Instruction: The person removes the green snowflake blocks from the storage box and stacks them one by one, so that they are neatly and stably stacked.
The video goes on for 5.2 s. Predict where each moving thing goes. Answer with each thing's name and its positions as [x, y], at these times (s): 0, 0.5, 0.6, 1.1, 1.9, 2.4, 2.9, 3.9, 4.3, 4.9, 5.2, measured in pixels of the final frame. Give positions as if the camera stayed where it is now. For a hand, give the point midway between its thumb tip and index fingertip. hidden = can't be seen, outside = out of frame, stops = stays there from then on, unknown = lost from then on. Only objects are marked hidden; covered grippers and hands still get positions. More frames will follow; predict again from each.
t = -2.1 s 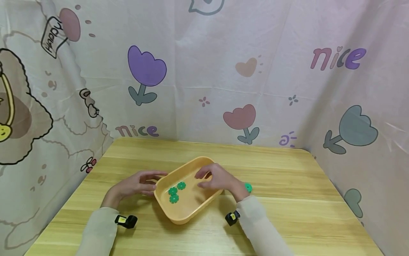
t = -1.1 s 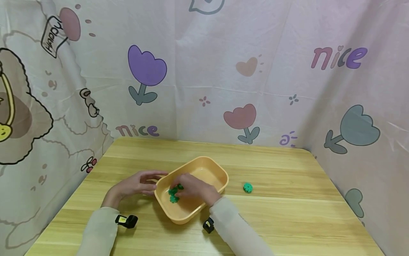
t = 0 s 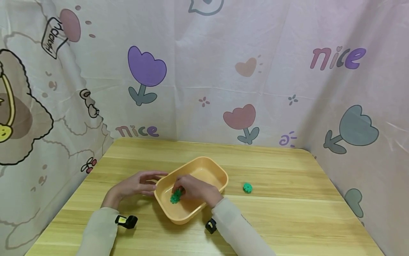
green snowflake block: [177, 193] [180, 196] [180, 196] [180, 195] [196, 183] [216, 177] [234, 177] [249, 185] stops
right hand: [170, 198] [173, 201] [173, 200] [174, 200] [191, 187] [211, 181] [229, 180] [245, 187] stops

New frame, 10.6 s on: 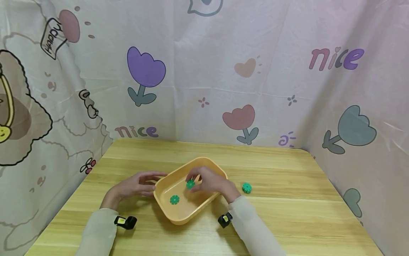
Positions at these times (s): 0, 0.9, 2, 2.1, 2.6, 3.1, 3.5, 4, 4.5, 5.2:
green snowflake block: [190, 184] [213, 178] [243, 179] [245, 179] [248, 183] [248, 185] stops
right hand: [183, 188] [206, 182] [237, 182] [239, 182] [243, 185] [242, 188] [242, 188] [241, 188] [242, 189] [234, 181]

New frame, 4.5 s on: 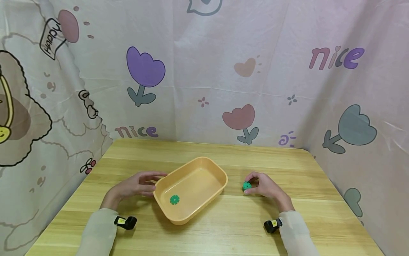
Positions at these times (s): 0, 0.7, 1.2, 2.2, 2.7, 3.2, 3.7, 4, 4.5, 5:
green snowflake block: [174, 200] [174, 200] [174, 200] [174, 199] [176, 199] [178, 200] [182, 196] [188, 189] [207, 180] [226, 175]
right hand: [242, 189] [234, 180] [205, 182] [168, 201] [168, 204] [171, 205] [175, 201] [182, 195] [200, 185] [220, 179]

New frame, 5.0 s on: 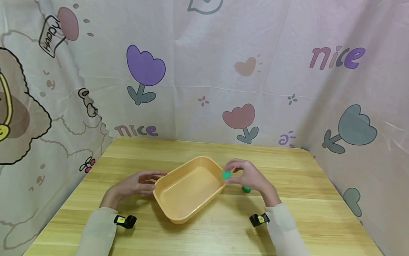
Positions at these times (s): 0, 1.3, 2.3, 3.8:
green snowflake block: [226, 174] [248, 182] [247, 184] [246, 185]
right hand: [220, 179] [243, 185] [242, 188] [242, 189]

